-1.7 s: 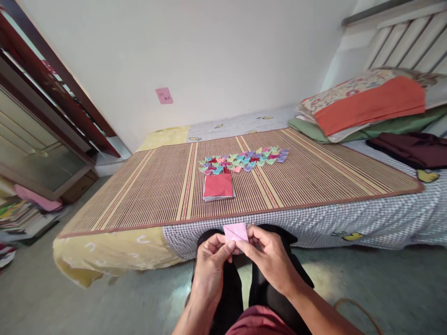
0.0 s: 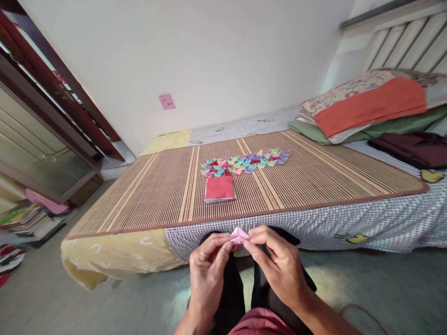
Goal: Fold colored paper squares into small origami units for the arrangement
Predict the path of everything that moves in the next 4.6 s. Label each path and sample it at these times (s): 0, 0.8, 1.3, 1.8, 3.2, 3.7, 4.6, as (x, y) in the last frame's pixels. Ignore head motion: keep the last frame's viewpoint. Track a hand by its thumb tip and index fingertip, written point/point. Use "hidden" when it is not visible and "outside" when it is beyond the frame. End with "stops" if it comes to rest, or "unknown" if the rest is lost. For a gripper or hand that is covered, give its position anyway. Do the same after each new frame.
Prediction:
pink folded origami paper: (239, 236) (239, 242) (239, 244) (241, 249) (237, 244) (242, 248) (240, 247)
left hand: (234, 241)/(239, 241) (236, 241)/(236, 240) (241, 245)/(235, 237) (245, 244)/(242, 255) (235, 237)/(238, 248) (239, 244)/(246, 249) (239, 240)/(242, 260)
right hand: (249, 241)/(248, 251) (244, 240)/(252, 256) (242, 237)/(244, 249) (240, 236)/(242, 249) (243, 244)/(247, 257) (248, 241)/(244, 250) (241, 236)/(245, 248)

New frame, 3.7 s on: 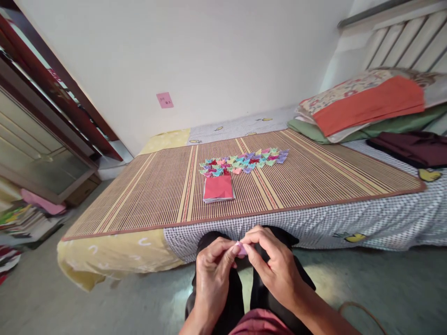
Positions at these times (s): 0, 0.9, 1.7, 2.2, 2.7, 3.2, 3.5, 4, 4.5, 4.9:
pink folded origami paper: (241, 249) (239, 249) (230, 247) (236, 244) (232, 198) (222, 164) (221, 168) (230, 180) (238, 233) (252, 250)
left hand: (238, 245)/(245, 250) (238, 242)/(241, 262) (236, 242)/(232, 253) (235, 235)/(232, 247) (231, 190)/(230, 195) (221, 160)/(219, 164) (219, 164)/(217, 167) (227, 174)/(236, 180) (237, 226)/(250, 234) (266, 256)/(261, 252)
right hand: (247, 242)/(243, 252) (240, 237)/(243, 250) (230, 251)/(246, 263) (244, 237)/(257, 256) (237, 193)/(232, 193) (225, 158)/(221, 161) (223, 164)/(219, 165) (236, 177)/(223, 174) (257, 232)/(239, 230) (267, 246)/(262, 256)

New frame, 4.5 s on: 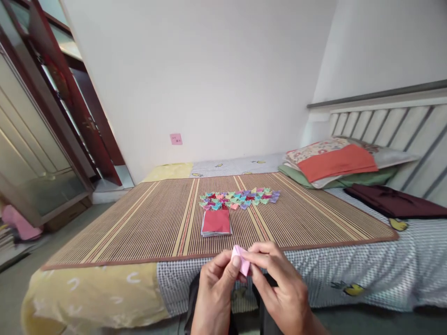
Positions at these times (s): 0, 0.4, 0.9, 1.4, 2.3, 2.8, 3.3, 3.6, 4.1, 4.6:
pink folded origami paper: (241, 260) (252, 276) (263, 279) (267, 299) (250, 295) (247, 283) (247, 291) (251, 275) (243, 277) (247, 283)
left hand: (241, 253)/(251, 263) (263, 280)/(259, 281) (276, 289)/(264, 291) (279, 295)/(271, 317) (252, 276)/(247, 293) (252, 279)/(245, 290) (243, 268)/(244, 291) (247, 283)/(243, 275) (239, 283)/(239, 279) (244, 285)/(245, 293)
right hand: (256, 262)/(242, 255) (264, 272)/(261, 282) (266, 266)/(267, 284) (261, 275)/(271, 297) (247, 287)/(266, 303) (245, 288)/(261, 307) (250, 277)/(262, 302) (255, 267)/(262, 291) (249, 284)/(247, 285) (252, 281)/(253, 295)

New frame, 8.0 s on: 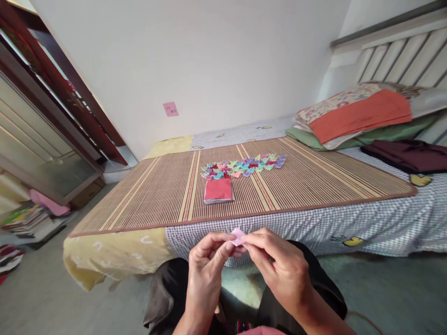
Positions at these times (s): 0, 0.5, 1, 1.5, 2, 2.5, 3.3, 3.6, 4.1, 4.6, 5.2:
pink folded origami paper: (237, 237) (232, 235) (232, 237) (232, 238) (231, 239) (233, 238) (231, 242) (233, 243) (239, 247) stops
left hand: (236, 241)/(237, 241) (234, 243)/(233, 243) (234, 240)/(231, 245) (234, 241)/(229, 246) (232, 237)/(223, 235) (232, 237)/(231, 250) (233, 237)/(229, 256) (229, 234)/(233, 247) (239, 243)/(234, 247) (237, 241)/(239, 255) (240, 247)/(239, 254)
right hand: (250, 241)/(239, 244) (241, 239)/(240, 247) (238, 236)/(241, 251) (236, 236)/(241, 246) (234, 235)/(240, 253) (233, 236)/(239, 255) (234, 241)/(240, 263) (239, 243)/(245, 261) (243, 240)/(232, 242) (242, 244)/(235, 250) (241, 246)/(237, 249)

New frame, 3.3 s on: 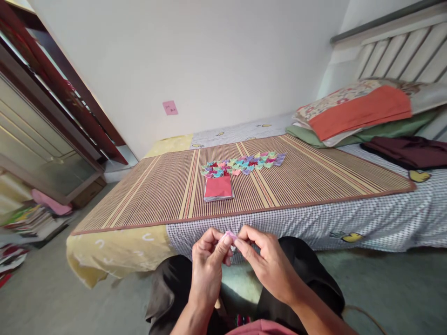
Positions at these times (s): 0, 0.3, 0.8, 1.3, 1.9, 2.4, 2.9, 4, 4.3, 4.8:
pink folded origami paper: (230, 237) (232, 238) (238, 242) (235, 246) (236, 243) (238, 244) (238, 241) (241, 232) (249, 247) (248, 257)
left hand: (232, 232)/(228, 250) (228, 229)/(232, 242) (238, 238)/(233, 241) (236, 235)/(238, 249) (239, 241)/(238, 248) (239, 241)/(241, 245) (236, 240)/(243, 243) (243, 242)/(247, 229) (240, 243)/(243, 230) (239, 252)/(250, 256)
right hand: (233, 236)/(239, 257) (238, 237)/(244, 255) (241, 234)/(231, 237) (241, 239)/(234, 244) (240, 241)/(236, 244) (249, 231)/(250, 241) (250, 233)/(247, 241) (249, 230)/(249, 236) (248, 238)/(251, 247) (245, 244)/(250, 255)

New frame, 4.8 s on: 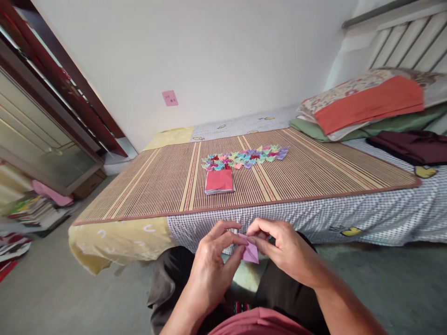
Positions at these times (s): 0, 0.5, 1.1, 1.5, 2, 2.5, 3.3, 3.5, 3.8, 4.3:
pink folded origami paper: (250, 249) (242, 236) (242, 239) (239, 232) (237, 232) (241, 229) (243, 233) (236, 239) (236, 244) (238, 245)
left hand: (241, 244)/(252, 248) (238, 235)/(242, 240) (242, 233)/(242, 243) (238, 233)/(244, 242) (233, 231)/(240, 236) (235, 233)/(246, 234) (221, 219)/(238, 217) (226, 222)/(244, 223) (224, 224)/(239, 226) (229, 224)/(240, 235)
right hand: (247, 236)/(251, 247) (250, 229)/(250, 236) (249, 229)/(249, 240) (247, 229)/(246, 239) (255, 224)/(252, 233) (250, 225)/(249, 233) (254, 225)/(255, 235) (246, 230)/(247, 238) (249, 228)/(245, 235) (244, 238)/(243, 246)

